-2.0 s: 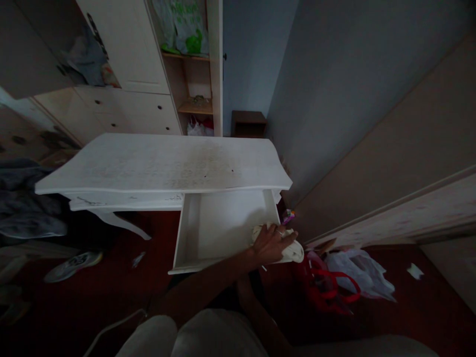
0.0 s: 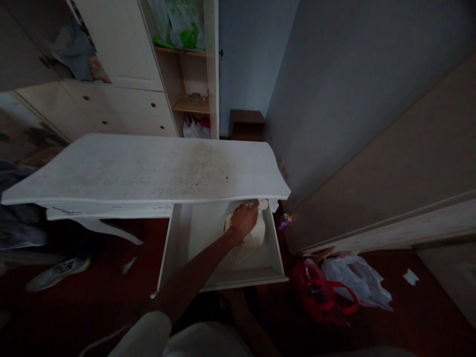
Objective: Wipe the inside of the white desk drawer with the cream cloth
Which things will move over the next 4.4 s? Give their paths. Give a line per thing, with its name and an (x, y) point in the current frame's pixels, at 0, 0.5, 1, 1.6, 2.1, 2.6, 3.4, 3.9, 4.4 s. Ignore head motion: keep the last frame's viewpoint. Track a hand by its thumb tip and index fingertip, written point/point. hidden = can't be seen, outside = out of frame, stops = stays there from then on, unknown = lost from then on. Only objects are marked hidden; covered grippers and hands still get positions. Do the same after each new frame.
cream cloth: (248, 226) (252, 242) (247, 260) (199, 257) (210, 224) (236, 214) (249, 253) (248, 252) (237, 252)
left hand: (256, 210)/(257, 201) (262, 231)/(276, 223) (259, 270)/(271, 272) (208, 258)/(206, 232) (218, 217)/(219, 208) (249, 211)/(250, 206) (263, 262)/(262, 260) (261, 267)/(260, 268) (245, 259)/(247, 256)

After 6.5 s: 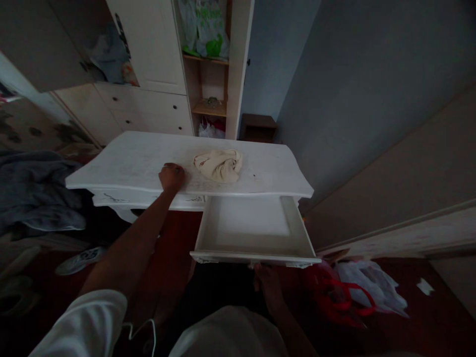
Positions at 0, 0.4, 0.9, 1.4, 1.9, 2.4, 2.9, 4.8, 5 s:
cream cloth: (219, 166) (219, 166) (219, 166) (219, 166) (219, 166) (209, 166) (207, 176) (286, 211) (276, 211)
white desk drawer: (253, 229) (254, 214) (252, 203) stops
right hand: (256, 263)/(249, 273) (256, 233)/(250, 241) (252, 206)/(249, 214) (249, 196)/(247, 204) (242, 186)/(244, 191) (205, 175)/(214, 153) (214, 187)/(214, 170) (289, 206)/(295, 203) (284, 206)/(288, 203)

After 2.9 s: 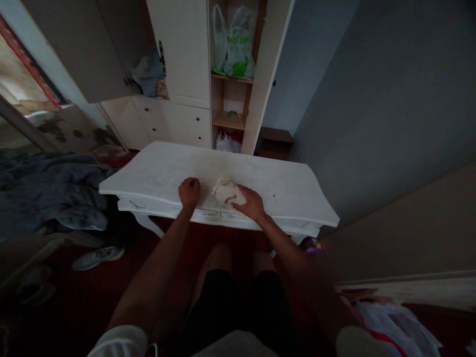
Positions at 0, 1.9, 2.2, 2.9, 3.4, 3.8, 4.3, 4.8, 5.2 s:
cream cloth: (228, 192) (306, 237) (295, 236) (232, 230) (251, 233) (285, 234) (316, 237) (315, 181) (278, 186)
right hand: (233, 204)/(235, 187) (311, 233)/(318, 229) (305, 232)/(309, 229) (235, 225)/(242, 216) (255, 231)/(262, 224) (291, 233)/(295, 227) (324, 234)/(330, 231) (322, 184)/(334, 175) (284, 193)/(290, 183)

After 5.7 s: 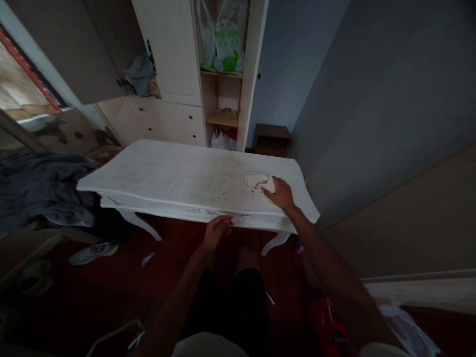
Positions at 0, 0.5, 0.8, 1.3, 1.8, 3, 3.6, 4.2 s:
cream cloth: (260, 182) (261, 183) (261, 182) (261, 183) (261, 183) (261, 183) (253, 189) (264, 230)
white desk drawer: (245, 219) (246, 219) (247, 219) (248, 227) (244, 243) (246, 259) stops
left hand: (228, 221)/(231, 219) (244, 216)/(250, 222) (245, 217)/(251, 222) (245, 240)/(252, 247) (241, 274)/(248, 281) (240, 304)/(244, 312) (240, 304)/(246, 312) (242, 307)/(249, 309)
right hand: (264, 189)/(270, 178) (265, 188)/(270, 178) (265, 188)/(270, 178) (265, 188)/(271, 178) (265, 188)/(271, 178) (265, 188)/(271, 178) (258, 202)/(260, 192) (265, 229)/(273, 224)

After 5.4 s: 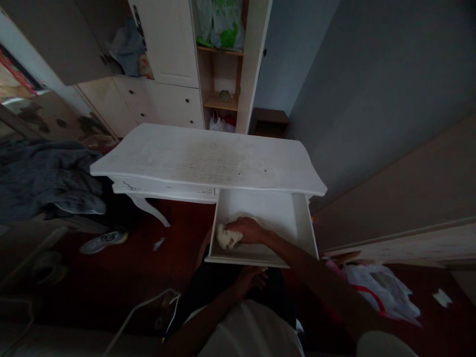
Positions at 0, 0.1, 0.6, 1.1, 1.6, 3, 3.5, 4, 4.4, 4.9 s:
cream cloth: (235, 229) (231, 231) (232, 204) (221, 214) (221, 248) (279, 225) (277, 206) (278, 210) stops
white desk drawer: (263, 228) (263, 228) (263, 229) (263, 229) (263, 229) (249, 233) (249, 233) (252, 232) stops

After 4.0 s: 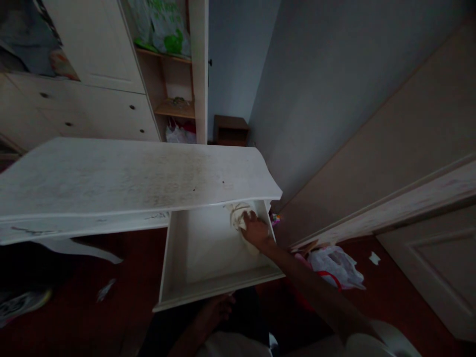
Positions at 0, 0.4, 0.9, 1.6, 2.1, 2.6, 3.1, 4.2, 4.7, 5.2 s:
cream cloth: (242, 221) (246, 222) (244, 222) (196, 234) (199, 232) (200, 256) (204, 274) (225, 265) (243, 256) (238, 257)
white desk drawer: (218, 251) (220, 251) (221, 249) (228, 248) (229, 248) (227, 247) stops
right hand: (241, 229)/(244, 213) (243, 216)/(251, 209) (242, 212)/(248, 205) (188, 229)/(188, 215) (187, 229)/(181, 219) (191, 261)/(182, 252) (194, 286)/(185, 284) (241, 270)/(225, 271) (267, 268)/(246, 242) (255, 245)/(241, 238)

